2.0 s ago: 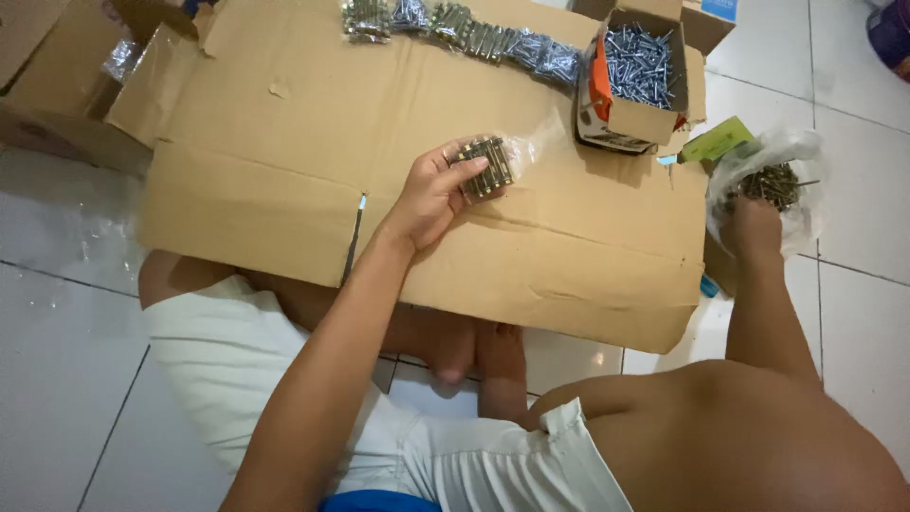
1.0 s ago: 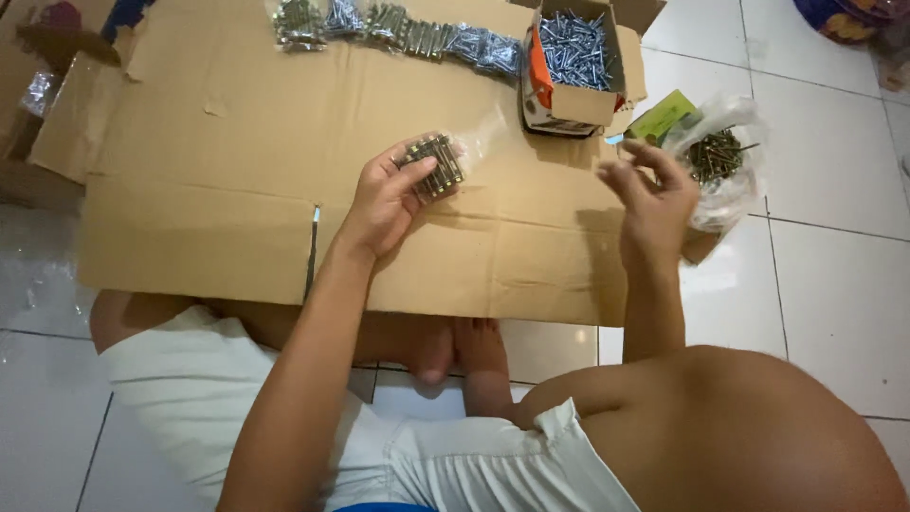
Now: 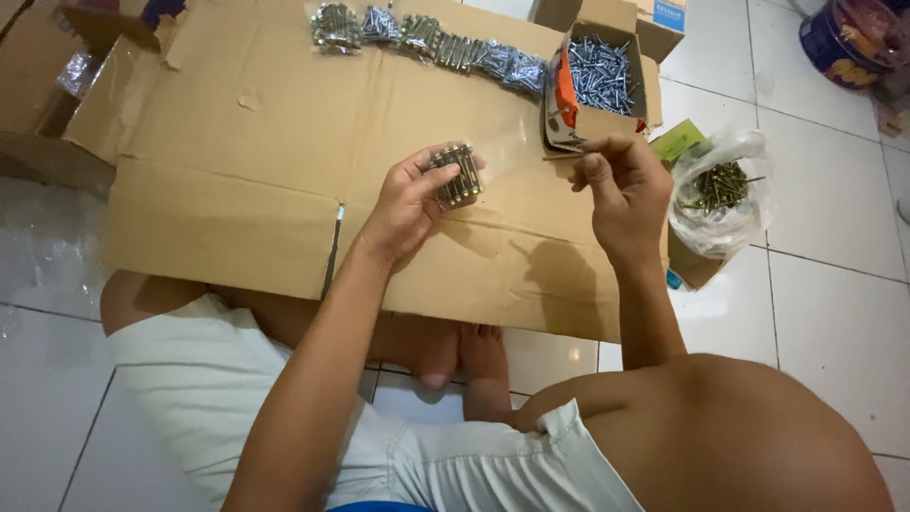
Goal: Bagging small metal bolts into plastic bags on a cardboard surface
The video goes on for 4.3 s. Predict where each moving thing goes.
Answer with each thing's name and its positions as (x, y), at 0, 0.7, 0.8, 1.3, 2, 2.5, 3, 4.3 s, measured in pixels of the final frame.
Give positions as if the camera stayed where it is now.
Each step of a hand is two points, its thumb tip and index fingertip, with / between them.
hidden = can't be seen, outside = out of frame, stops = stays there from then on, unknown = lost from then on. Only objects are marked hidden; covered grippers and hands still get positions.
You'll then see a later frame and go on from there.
long brass bolt: (566, 156) (496, 149) (493, 155) (482, 155) hidden hidden hidden hidden
left hand: (456, 168)/(463, 144) (462, 173)/(467, 149) (462, 172)/(467, 148) (458, 174)/(465, 150) (458, 170)/(465, 146) (453, 167)/(460, 145) (453, 169)/(458, 139) (437, 153)/(455, 135)
right hand: (592, 151)/(590, 146) (519, 164)/(500, 145) (510, 177)/(499, 152) (503, 162)/(493, 159) (579, 159)/(579, 151) (741, 343)/(733, 313) (579, 183)/(577, 170) (704, 184)/(702, 169)

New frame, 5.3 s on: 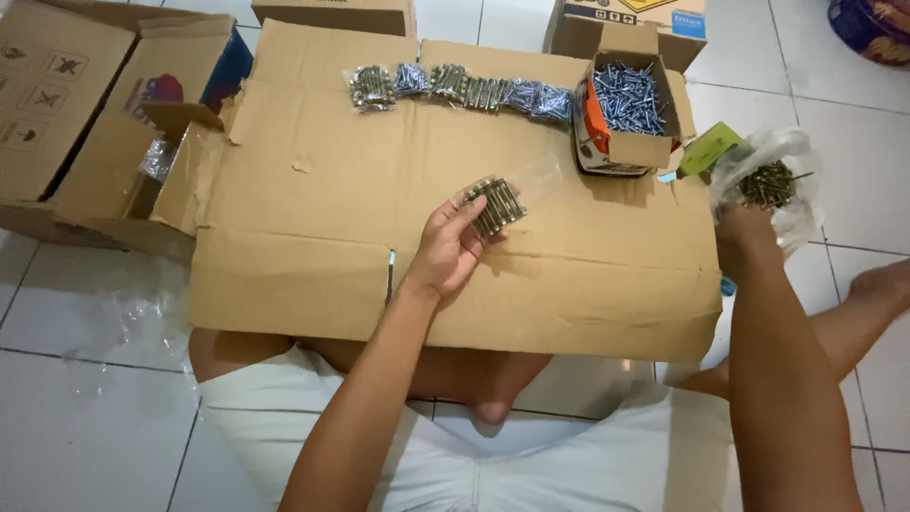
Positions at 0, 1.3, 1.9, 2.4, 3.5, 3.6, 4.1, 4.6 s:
small clear plastic bag of brass bolts: (495, 203) (499, 209) (498, 209) (512, 219) (519, 227) stops
long brass bolt: hidden hidden (640, 182) (565, 197) hidden hidden hidden hidden
left hand: (483, 200)/(496, 181) (495, 214)/(498, 181) (492, 213)/(497, 178) (500, 211)/(517, 187) (503, 217)/(526, 199) stops
right hand: (714, 236)/(720, 231) (733, 190)/(749, 194) (630, 188)/(650, 175) (575, 201)/(578, 183) (537, 238)/(544, 222) (536, 240)/(544, 222) (534, 237)/(522, 230) (512, 261)/(501, 232)

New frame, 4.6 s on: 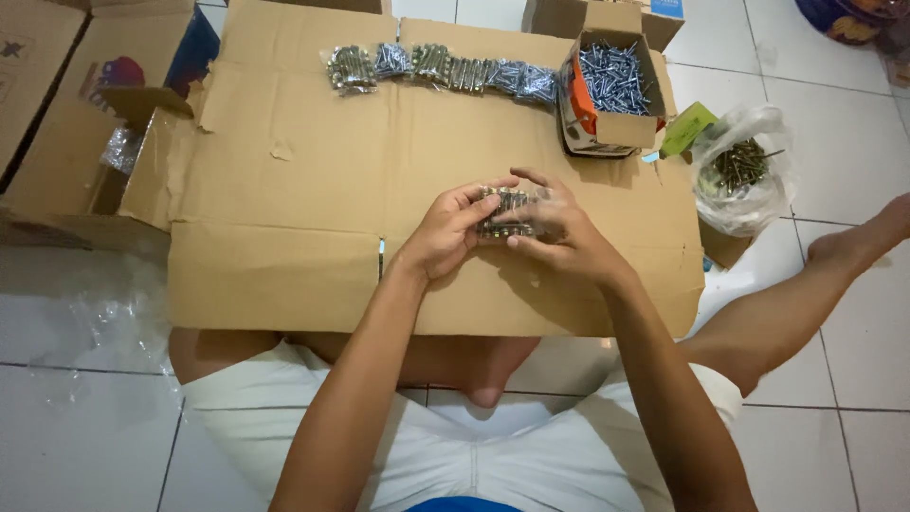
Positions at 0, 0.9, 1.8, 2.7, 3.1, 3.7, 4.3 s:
left hand: (500, 198)/(516, 182) (498, 198)/(503, 189) (499, 208)/(510, 182) (512, 216)/(515, 192) (516, 214)/(518, 193) (510, 212)/(516, 194) (516, 224)/(517, 197)
right hand: (506, 244)/(495, 214) (518, 223)/(508, 208) (553, 202)/(552, 178) (531, 217)/(532, 208) (556, 208)/(552, 210) (547, 229)/(556, 213) (528, 219)/(534, 207)

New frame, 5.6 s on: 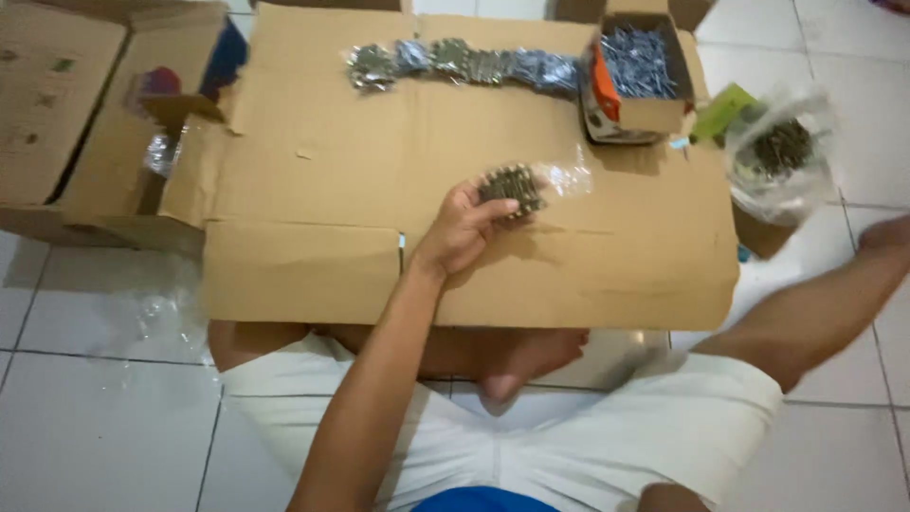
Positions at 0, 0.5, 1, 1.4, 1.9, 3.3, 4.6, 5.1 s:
left hand: (523, 203)/(524, 175) (519, 196)/(518, 169) (511, 208)/(512, 169) (515, 209)/(520, 172) (514, 211)/(518, 170) (510, 198)/(521, 175) (522, 222)/(525, 169) (527, 222)/(531, 169)

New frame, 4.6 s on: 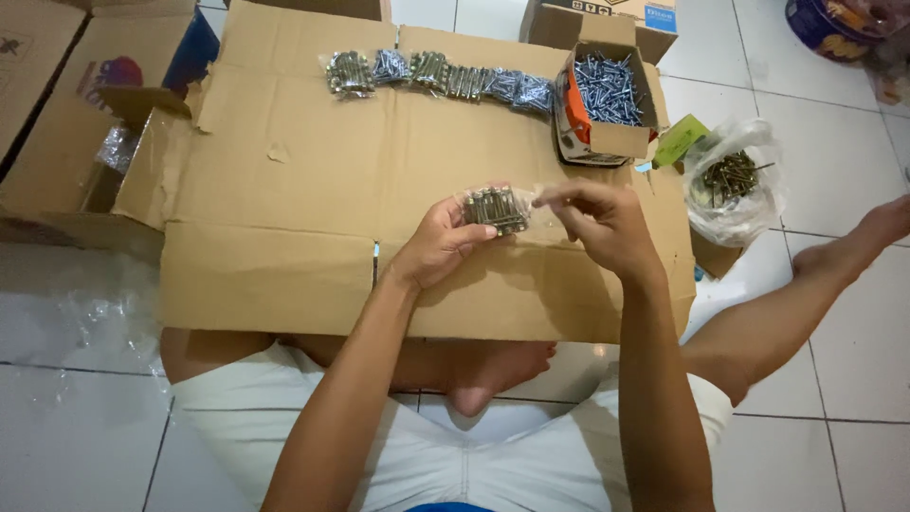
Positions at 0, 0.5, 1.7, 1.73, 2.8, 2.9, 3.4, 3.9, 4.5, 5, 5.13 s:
small clear plastic bag of brass bolts: (496, 209) (497, 210) (498, 217) (498, 217) (497, 211) (498, 214) (497, 212) (495, 208) (492, 209) (462, 192) (469, 194)
left hand: (501, 236)/(505, 185) (506, 237)/(511, 185) (504, 246)/(512, 194) (503, 247)/(512, 194) (506, 246)/(510, 189) (507, 251)/(511, 192) (505, 237)/(511, 189) (500, 230)/(505, 185) (497, 224)/(503, 182) (463, 204)/(469, 173) (467, 207)/(475, 176)
right hand: (553, 206)/(540, 198) (529, 229)/(523, 210) (529, 232)/(521, 224) (529, 233)/(521, 224) (524, 225)/(524, 207) (524, 229)/(521, 212) (528, 229)/(533, 204) (530, 219)/(538, 203) (551, 195)/(546, 191) (732, 174)/(727, 159) (727, 199)/(714, 181)

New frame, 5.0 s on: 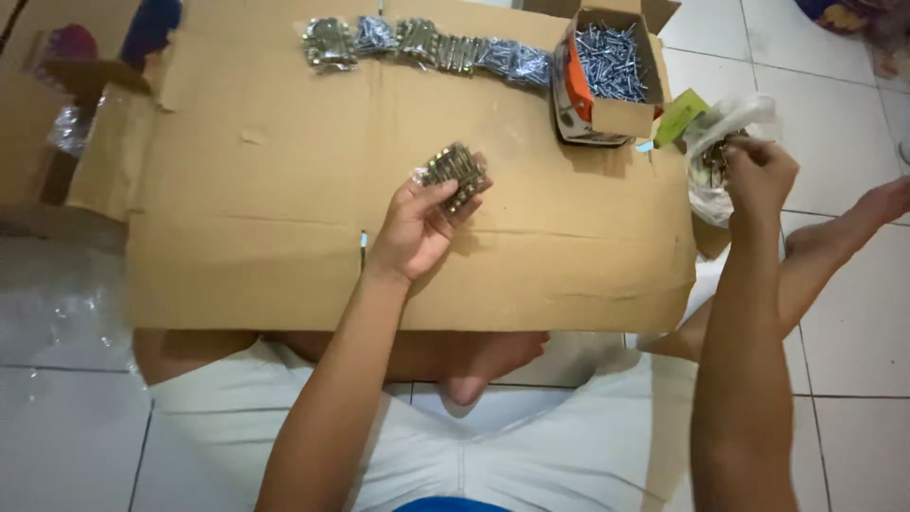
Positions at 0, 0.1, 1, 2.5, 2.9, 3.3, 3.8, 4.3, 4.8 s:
small clear plastic bag of brass bolts: (454, 175) (460, 177) (471, 189) (479, 197) (479, 196) (481, 203) stops
left hand: (454, 188)/(461, 153) (458, 192)/(467, 157) (476, 210)/(483, 165) (490, 231)/(488, 167) (494, 234)/(490, 168) (495, 240)/(492, 171) (494, 241)/(494, 173) (495, 237)/(493, 172) (499, 247)/(495, 170)
right hand: (734, 152)/(729, 137) (726, 179)/(713, 159) (711, 190)/(710, 197) (534, 190)/(534, 176) (521, 197)/(525, 187) (512, 212)/(516, 200) (509, 213)/(505, 208) (540, 200)/(522, 202) (512, 213)/(516, 200)

